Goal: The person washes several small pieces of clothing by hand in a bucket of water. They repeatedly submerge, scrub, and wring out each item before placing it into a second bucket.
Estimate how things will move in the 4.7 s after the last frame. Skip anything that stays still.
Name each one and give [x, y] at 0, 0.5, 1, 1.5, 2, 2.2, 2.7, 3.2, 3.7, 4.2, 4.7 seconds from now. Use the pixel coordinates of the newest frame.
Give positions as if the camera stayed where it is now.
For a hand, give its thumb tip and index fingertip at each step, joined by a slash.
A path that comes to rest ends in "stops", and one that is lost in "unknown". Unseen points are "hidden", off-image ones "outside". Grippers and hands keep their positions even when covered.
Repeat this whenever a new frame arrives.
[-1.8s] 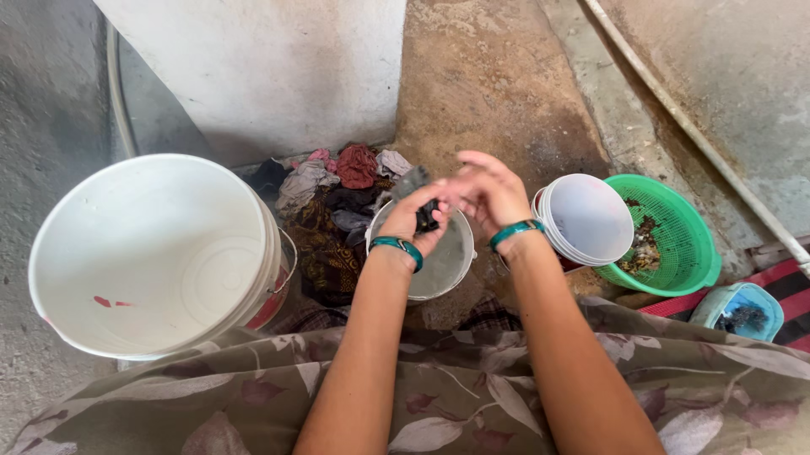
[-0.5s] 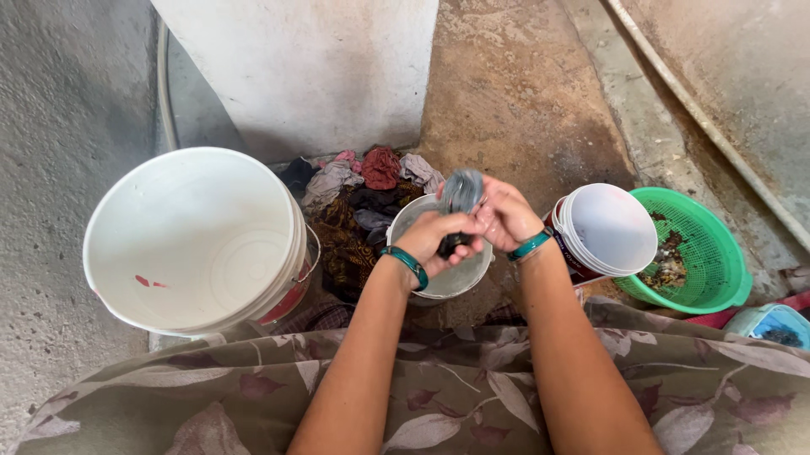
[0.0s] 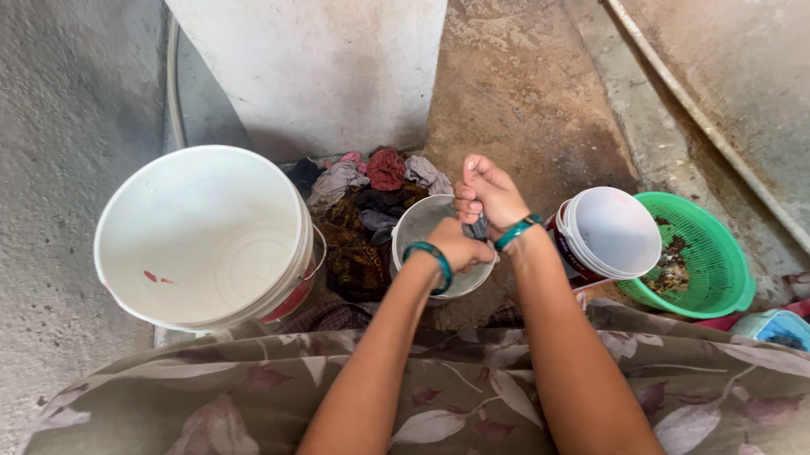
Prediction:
small grey cloth: [476, 227] [478, 226] [481, 225] [484, 224] [498, 221] [494, 226] hidden hidden hidden [488, 228] [485, 210]
left hand: [494, 254]/[481, 250] [465, 248]/[453, 244] [479, 211]/[462, 207] [491, 227]/[514, 232] [526, 207]/[535, 200] [512, 236]/[510, 233] [482, 244]/[453, 232] [474, 230]/[440, 218] [472, 243]/[455, 247] [500, 235]/[510, 238] [493, 193]/[497, 213]
right hand: [467, 165]/[470, 170] [455, 169]/[463, 166] [433, 177]/[423, 155] [448, 171]/[414, 233] [527, 129]/[506, 143] [468, 169]/[458, 179] [442, 196]/[443, 196] [424, 190]/[427, 194] [407, 183]/[413, 182] [511, 154]/[402, 196] [604, 131]/[581, 135]

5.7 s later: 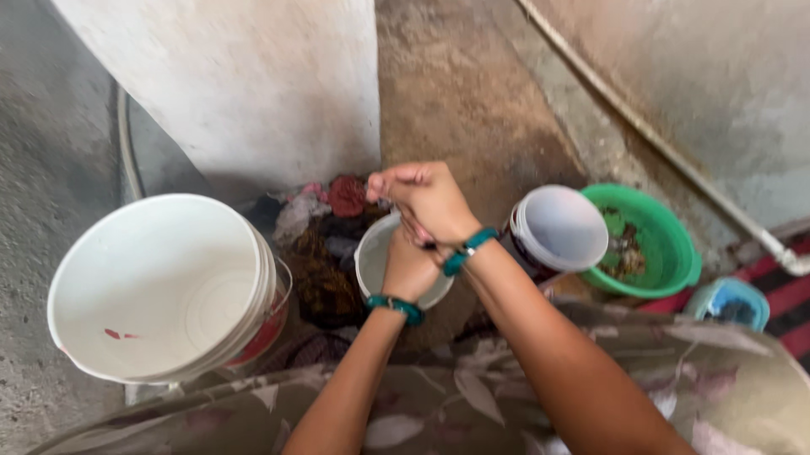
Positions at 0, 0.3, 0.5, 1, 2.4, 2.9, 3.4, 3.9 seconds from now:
small grey cloth: [427, 243] [456, 232] [470, 227] [505, 215] [551, 240] stops
small black garment: [343, 226] [343, 226] [343, 226] [343, 226] [343, 226] [348, 189] [412, 248] [404, 249]
left hand: [448, 238]/[441, 236] [439, 252]/[422, 238] [431, 257]/[404, 238] [441, 243]/[420, 211] [352, 246]/[320, 230] [358, 185]/[345, 183] [417, 224]/[399, 212] [405, 263]/[400, 262]
right hand: [377, 177]/[375, 198] [386, 192]/[387, 202] [393, 192]/[395, 202] [526, 164]/[513, 157] [396, 301]/[400, 283] [403, 262]/[402, 249] [431, 231]/[425, 202] [421, 270]/[410, 246]

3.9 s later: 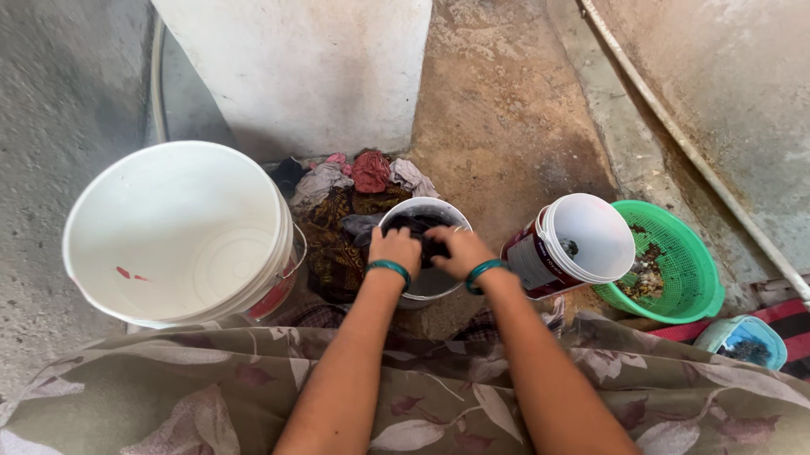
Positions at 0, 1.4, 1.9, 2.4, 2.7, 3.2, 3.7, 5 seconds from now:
small black garment: [419, 234] [436, 227] [423, 235] [426, 250] [432, 236] [433, 238] [417, 243] [421, 238]
left hand: [418, 248]/[413, 246] [402, 226]/[410, 211] [418, 249]/[415, 240] [413, 262]/[418, 248] [406, 227]/[416, 213] [425, 199]/[424, 191] [408, 216]/[401, 209] [401, 254]/[414, 215]
right hand: [433, 257]/[426, 232] [466, 224]/[472, 209] [436, 257]/[428, 250] [436, 265]/[434, 244] [444, 243]/[448, 230] [439, 224]/[435, 201] [414, 267]/[413, 244] [433, 252]/[427, 224]

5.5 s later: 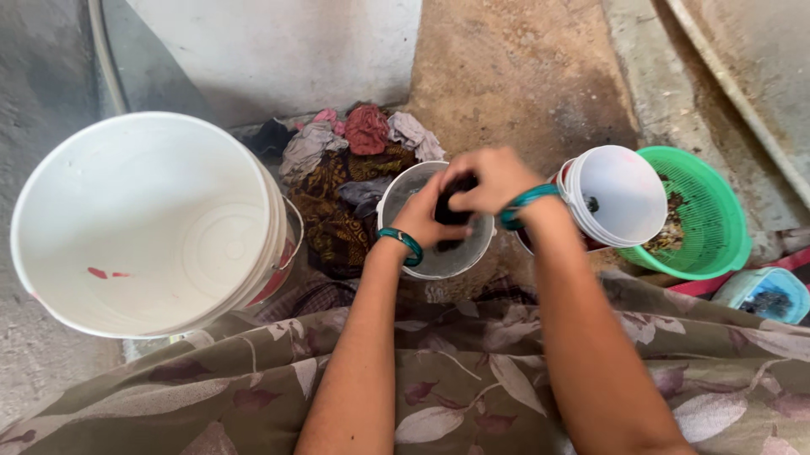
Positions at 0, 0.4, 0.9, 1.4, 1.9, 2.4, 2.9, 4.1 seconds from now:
small black garment: [454, 202] [495, 147] [433, 188] [465, 170] [435, 189] [447, 168] [498, 175] [462, 208]
left hand: [468, 230]/[461, 182] [484, 210]/[474, 212] [417, 145]/[437, 158] [484, 166]/[487, 173] [436, 179]/[427, 197] [460, 186]/[461, 188] [521, 203]/[511, 197] [482, 227]/[470, 208]
right hand: [452, 202]/[443, 181] [523, 107]/[519, 80] [442, 205]/[433, 172] [493, 126]/[433, 132] [421, 151]/[421, 162] [480, 147]/[444, 130] [525, 98]/[504, 87] [398, 179]/[380, 170]

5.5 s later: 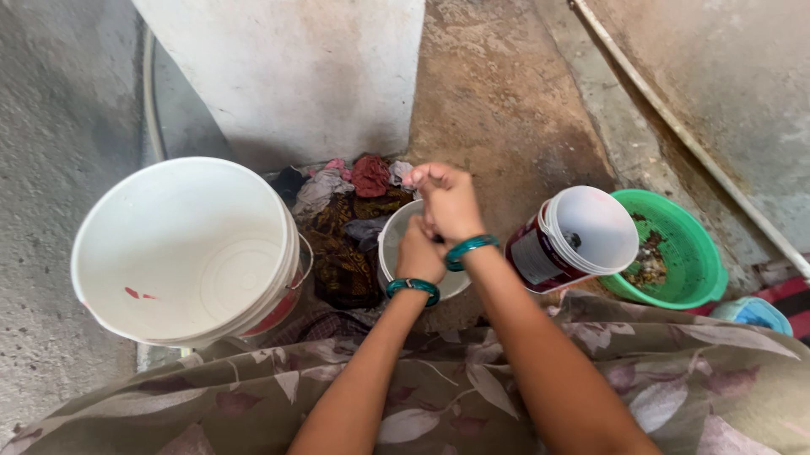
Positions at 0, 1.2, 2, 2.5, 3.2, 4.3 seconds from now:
small black garment: [438, 238] [459, 248] [502, 217] [505, 212] [450, 244] [588, 214]
left hand: [455, 235]/[432, 232] [476, 256]/[462, 265] [496, 203]/[500, 247] [536, 235]/[563, 208] [457, 240]/[441, 227] [442, 223]/[422, 203]
right hand: [417, 173]/[407, 185] [393, 202]/[390, 244] [570, 74]/[542, 144] [491, 101]/[472, 144] [423, 170]/[419, 190] [589, 145]/[588, 157]

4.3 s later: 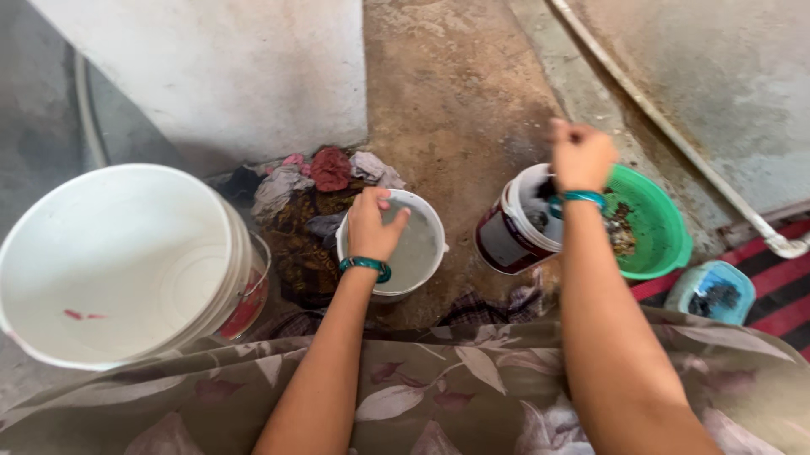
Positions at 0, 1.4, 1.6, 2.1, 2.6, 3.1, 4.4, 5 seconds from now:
small black garment: [549, 191] [537, 220] stops
small red patterned garment: [330, 168] [345, 166] [348, 138] [391, 186] [403, 247] [400, 240] [398, 223] [399, 237]
left hand: [408, 210]/[386, 192] [338, 162]/[335, 159] [347, 123]/[348, 117] [347, 164]/[359, 163] [393, 242]/[390, 239] [390, 267]/[385, 254] [394, 245]/[393, 235] [393, 249]/[391, 236]
right hand: [549, 121]/[549, 133] [396, 236]/[407, 207] [390, 184]/[395, 170] [426, 178]/[430, 171] [410, 245]/[401, 240] [414, 252]/[415, 255] [412, 253]/[402, 237] [401, 247]/[398, 238]

